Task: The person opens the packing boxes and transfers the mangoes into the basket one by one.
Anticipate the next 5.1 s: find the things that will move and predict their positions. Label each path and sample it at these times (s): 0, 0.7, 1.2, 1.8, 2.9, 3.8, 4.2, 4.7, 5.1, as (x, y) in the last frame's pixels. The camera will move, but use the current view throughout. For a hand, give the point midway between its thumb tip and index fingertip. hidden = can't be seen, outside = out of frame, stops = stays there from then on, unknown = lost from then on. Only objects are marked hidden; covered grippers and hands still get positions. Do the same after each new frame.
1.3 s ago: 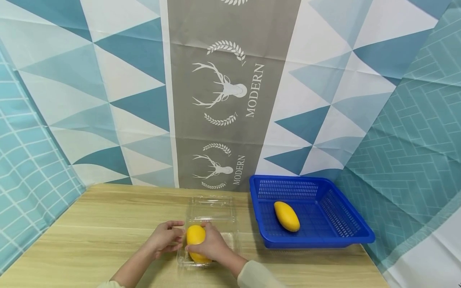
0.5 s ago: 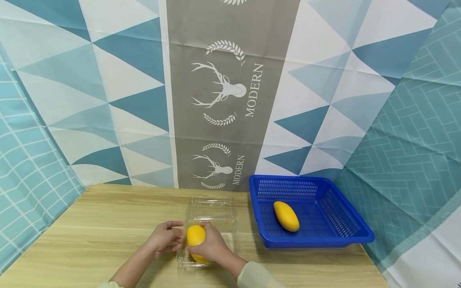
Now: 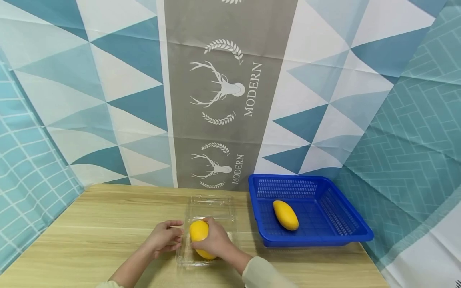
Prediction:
yellow mango: (202, 239) (211, 231) (217, 224) (223, 218) (236, 209) (249, 206) (254, 204) (260, 203) (264, 204)
right hand: (192, 236) (202, 228) (207, 220) (214, 214) (226, 204) (239, 199) (245, 197) (251, 196) (255, 196)

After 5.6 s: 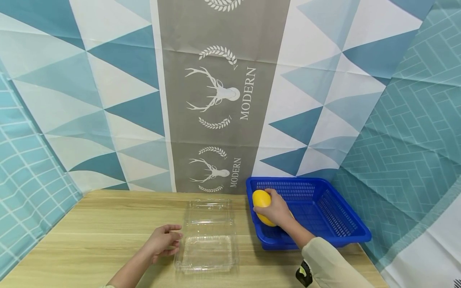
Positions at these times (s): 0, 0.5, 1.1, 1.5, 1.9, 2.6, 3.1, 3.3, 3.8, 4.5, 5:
yellow mango: (266, 208) (272, 208) (280, 208) (286, 208) (290, 208) (296, 210) (301, 209) (304, 209) (307, 210) stops
right hand: (257, 200) (264, 200) (273, 201) (278, 201) (282, 202) (289, 203) (295, 203) (299, 203) (302, 204) stops

